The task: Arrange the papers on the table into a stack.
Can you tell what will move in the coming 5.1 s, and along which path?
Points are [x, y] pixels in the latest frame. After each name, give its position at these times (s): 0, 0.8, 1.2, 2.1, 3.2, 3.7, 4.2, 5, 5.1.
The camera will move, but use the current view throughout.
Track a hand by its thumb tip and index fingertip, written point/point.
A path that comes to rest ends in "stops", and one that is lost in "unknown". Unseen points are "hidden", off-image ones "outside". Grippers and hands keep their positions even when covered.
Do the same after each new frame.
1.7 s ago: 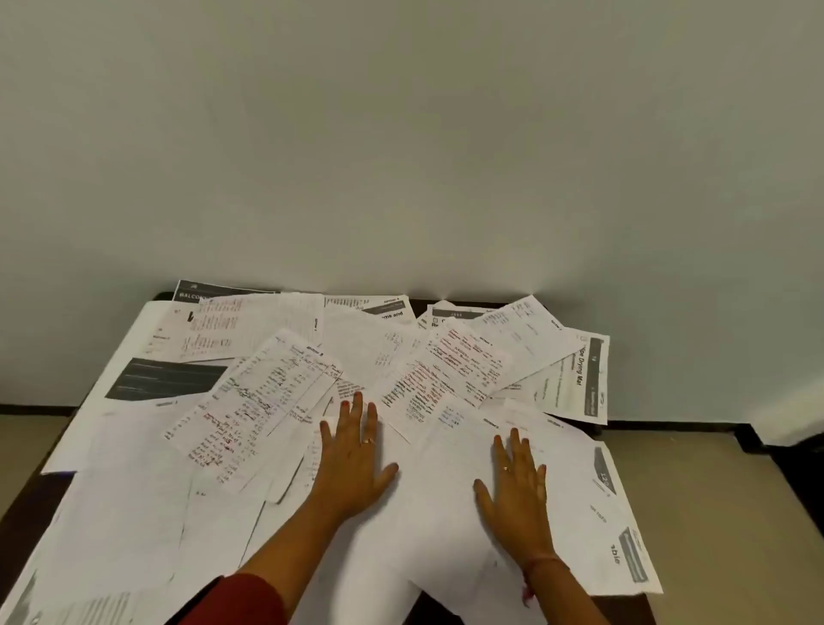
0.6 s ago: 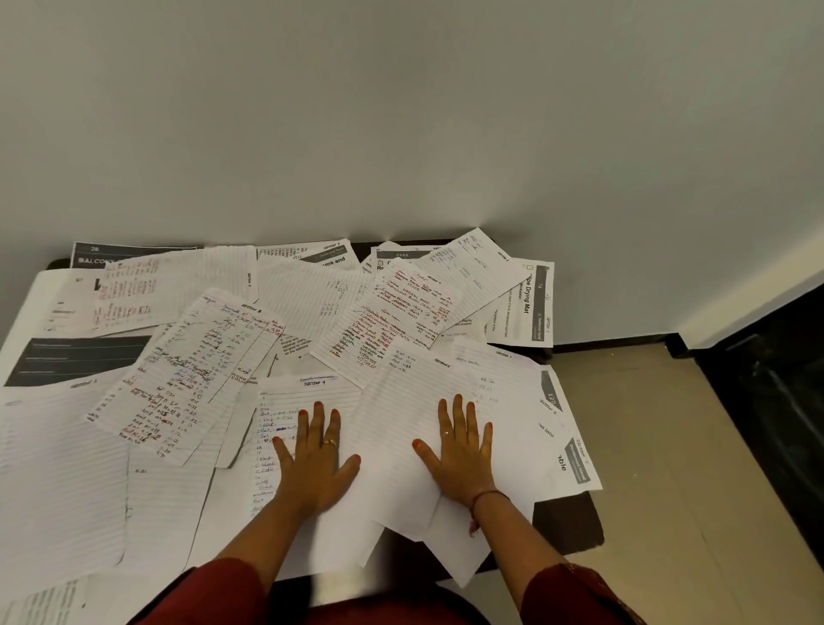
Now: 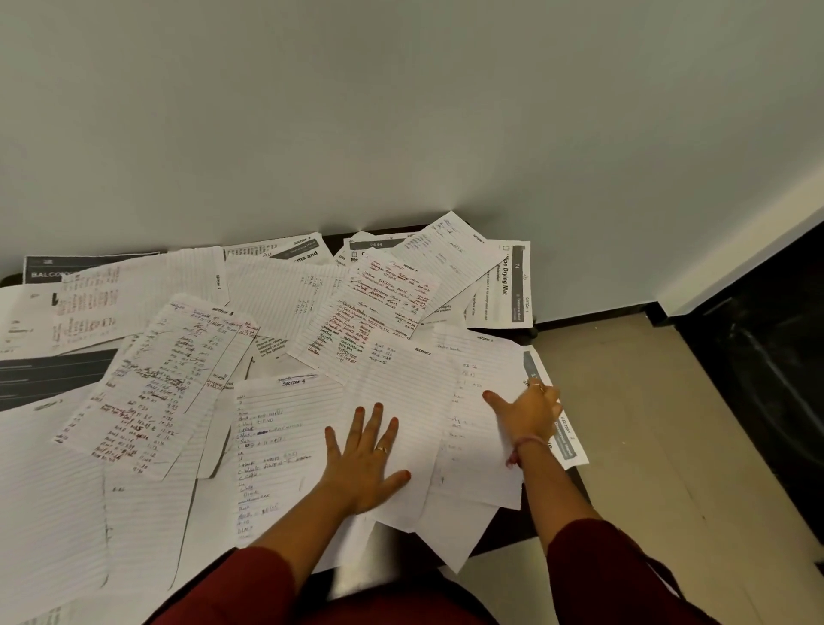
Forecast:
lined sheet filled with blue handwriting: [487, 415] [511, 375] [512, 361] [421, 460] [384, 423] [381, 416] [375, 421] [263, 460] [240, 460]
left hand: [412, 470]/[387, 411] [421, 417]/[402, 384] [456, 303]/[445, 298] [386, 423]/[384, 416] [352, 383]/[349, 389] [347, 377]/[354, 379] [334, 383]/[338, 399] [249, 420]/[253, 413] [230, 419]/[235, 410]
right hand: [485, 393]/[529, 385] [546, 344]/[556, 311] [562, 328]/[583, 282] [456, 430]/[459, 416] [433, 389]/[429, 408] [423, 390]/[428, 380] [412, 399]/[423, 387] [324, 428]/[326, 415] [306, 429]/[308, 416]

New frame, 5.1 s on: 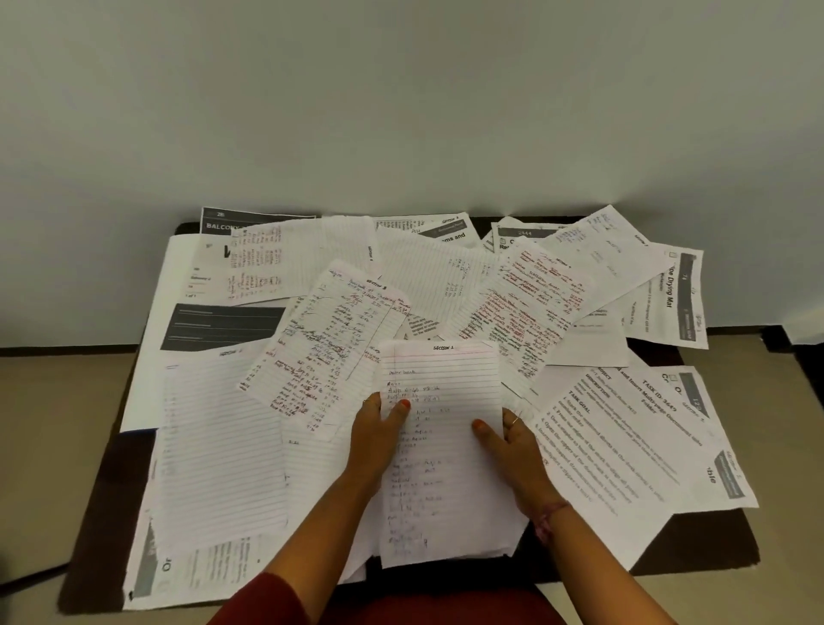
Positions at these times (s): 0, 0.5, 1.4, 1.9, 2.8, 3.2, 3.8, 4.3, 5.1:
lined sheet filled with blue handwriting: [444, 448] [394, 421] [387, 412] [348, 437] [310, 432] [305, 425] [304, 424] [333, 437] [456, 465]
sheet with dense red and blue handwriting: [327, 348] [339, 341] [324, 339] [267, 421] hidden hidden hidden hidden hidden
left hand: [405, 398]/[403, 389] [304, 353]/[294, 342] [290, 335]/[283, 338] [257, 417]/[267, 411] [268, 438]/[265, 429] [259, 436]/[261, 419] [268, 431]/[269, 417] [306, 448]/[298, 428] [418, 466]/[395, 443]
right hand: [475, 421]/[474, 407] [426, 403]/[428, 392] [414, 399]/[421, 390] [375, 407]/[376, 396] [347, 404]/[357, 386] [340, 401]/[356, 380] [330, 403]/[341, 385] [363, 418]/[373, 398] [488, 455]/[501, 447]

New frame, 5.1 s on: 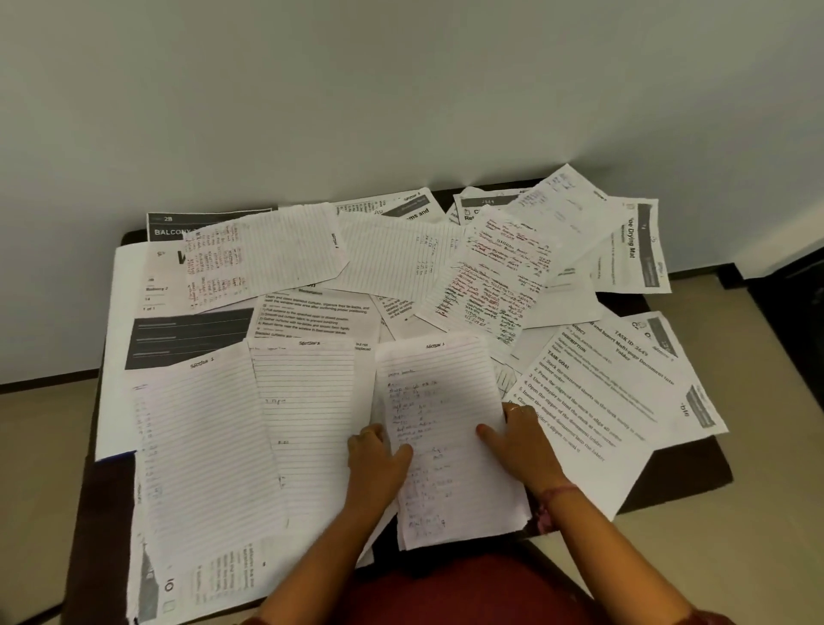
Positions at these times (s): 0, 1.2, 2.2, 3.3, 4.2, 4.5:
lined sheet filled with blue handwriting: [449, 438] [476, 402] [516, 356] [501, 336] [485, 346] [485, 347]
lined sheet with small columns of numbers: [397, 258] [397, 258] [397, 258] [399, 301] [391, 292] [395, 294]
left hand: [412, 445]/[387, 427] [460, 386]/[457, 374] [472, 313]/[459, 314] [403, 338]/[383, 300] [408, 347]/[375, 309] [399, 328]/[363, 314]
right hand: [479, 424]/[491, 414] [506, 379]/[502, 369] [544, 347]/[540, 336] [530, 343]/[528, 334] [511, 355]/[511, 348] [511, 354]/[511, 350]

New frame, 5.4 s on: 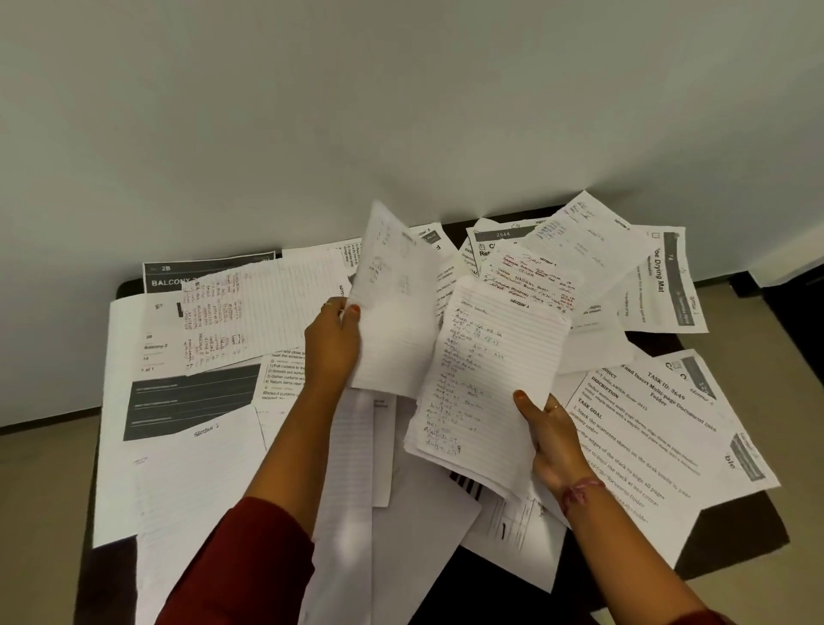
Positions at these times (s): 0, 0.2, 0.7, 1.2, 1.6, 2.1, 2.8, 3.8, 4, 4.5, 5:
lined sheet filled with blue handwriting: [489, 384] [467, 366] [408, 376] [353, 403] [399, 376] [411, 383] [433, 373] [371, 465] [366, 469] [405, 442] [422, 455]
lined sheet with small columns of numbers: [395, 303] [362, 280] [312, 391] hidden hidden hidden hidden hidden hidden hidden hidden
lined sheet half filled with red handwriting: [264, 311] [264, 311] [264, 311] [264, 311] [264, 311] [271, 307] [255, 337] [355, 557] [350, 554] [400, 540] hidden
left hand: [350, 303]/[349, 302] [315, 304]/[322, 294] [299, 420]/[313, 402] [279, 423]/[297, 414] [232, 376]/[232, 372] [229, 346]/[170, 359] [231, 391]/[225, 379] [403, 563]/[419, 547] [420, 575]/[438, 563] [328, 495]/[357, 490] [400, 443]/[389, 418]
right hand: [515, 394]/[512, 384] [489, 377]/[484, 366] [440, 379]/[438, 360] [393, 398]/[405, 363] [417, 379]/[440, 353] [430, 389]/[442, 373] [452, 393]/[455, 376] [406, 456]/[404, 438] [405, 464]/[401, 445] [441, 449]/[445, 415] [462, 447]/[464, 403]

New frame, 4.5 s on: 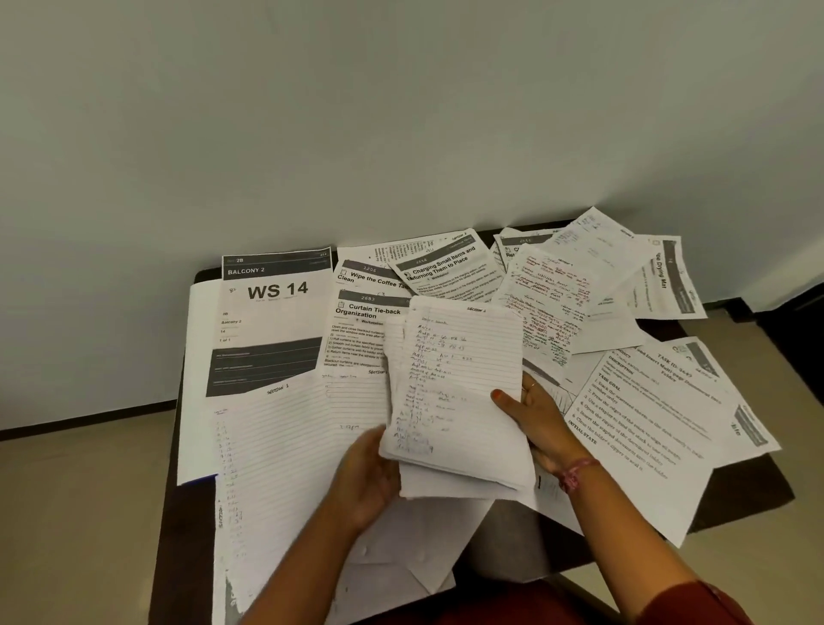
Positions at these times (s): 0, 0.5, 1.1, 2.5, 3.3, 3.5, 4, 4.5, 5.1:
lined sheet filled with blue handwriting: [460, 387] [475, 394] [545, 334] [528, 320] [385, 355] [370, 370] [351, 386] [327, 414] [225, 432]
lined sheet with writing along its margin: [281, 479] [281, 479] [281, 479] [281, 479] [281, 479] [281, 479] [281, 479] [281, 479] [293, 517]
nearly blank lined sheet headed Section 2: [354, 412] [354, 412] [354, 412] [354, 412] hidden hidden hidden hidden [387, 477]
printed Curtain Tie-back sheet: [363, 341] [363, 341] [363, 341] [363, 341] [363, 341] [363, 341] [363, 341] [363, 341] [384, 337]
left hand: [396, 427]/[419, 426] [460, 378]/[449, 362] [530, 351]/[513, 330] [517, 348]/[494, 344] [354, 380]/[357, 369] [331, 397]/[334, 389] [304, 401]/[313, 398] [284, 427]/[289, 422] [193, 467]/[199, 457]
right hand: [491, 393]/[491, 368] [510, 388]/[507, 357] [570, 347]/[578, 320] [576, 335]/[565, 321] [422, 342]/[417, 331] [399, 319]/[395, 301] [367, 293]/[360, 284] [342, 323]/[342, 315] [281, 393]/[279, 362]

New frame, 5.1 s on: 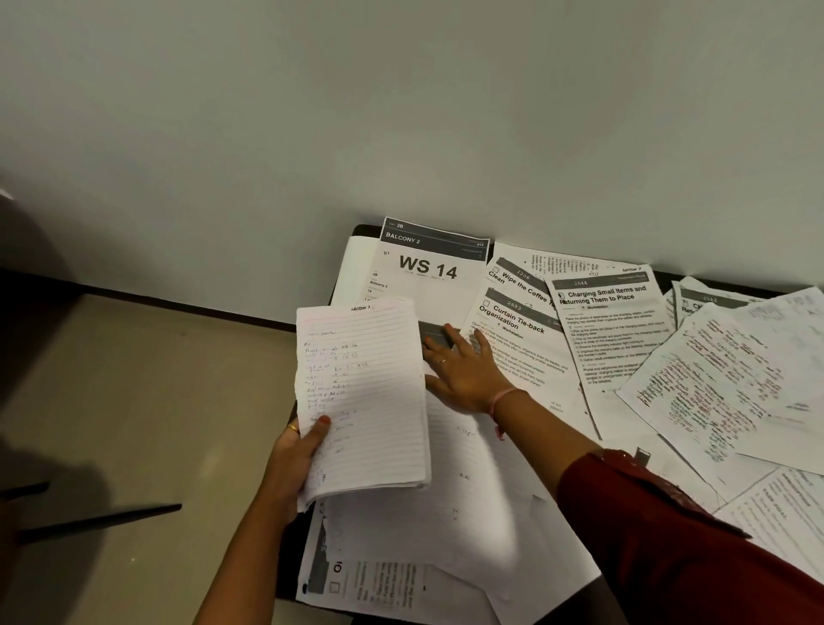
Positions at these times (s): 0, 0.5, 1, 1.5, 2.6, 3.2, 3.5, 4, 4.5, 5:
lined sheet filled with blue handwriting: [364, 396] [374, 368] [368, 328] [371, 320] [388, 300] stops
lined sheet with writing along its margin: [393, 496] [404, 469] [419, 463] [420, 465] [441, 483] [457, 484] [466, 491] [527, 516] [537, 524] [529, 537]
nearly blank lined sheet headed Section 2: [487, 496] [506, 488] [516, 493] [514, 492] [535, 524] [578, 465] [578, 465] [472, 489] [482, 490] [473, 495]
printed WS 14 sheet: [422, 291] [455, 308] [469, 309] [486, 311] [509, 325] [508, 342] stops
printed Curtain Tie-back sheet: [525, 354] [545, 365] [556, 365] [551, 362] [558, 369] [552, 375] stops
left hand: [329, 416]/[333, 407] [340, 384]/[342, 380] [335, 334]/[337, 336] [340, 324]/[328, 322] [360, 330]/[333, 303] [437, 445]/[402, 420] [438, 448]/[416, 434] [469, 457]/[458, 434] [486, 466]/[464, 437] [473, 467]/[464, 453]
right hand: [418, 376]/[417, 341] [452, 391]/[468, 369] [444, 368]/[466, 332] [445, 379]/[462, 342] [502, 396]/[505, 366] [517, 458]/[528, 448] [514, 482]/[518, 483] [589, 517]/[593, 517] [598, 529]/[604, 519] [587, 537]/[601, 546]

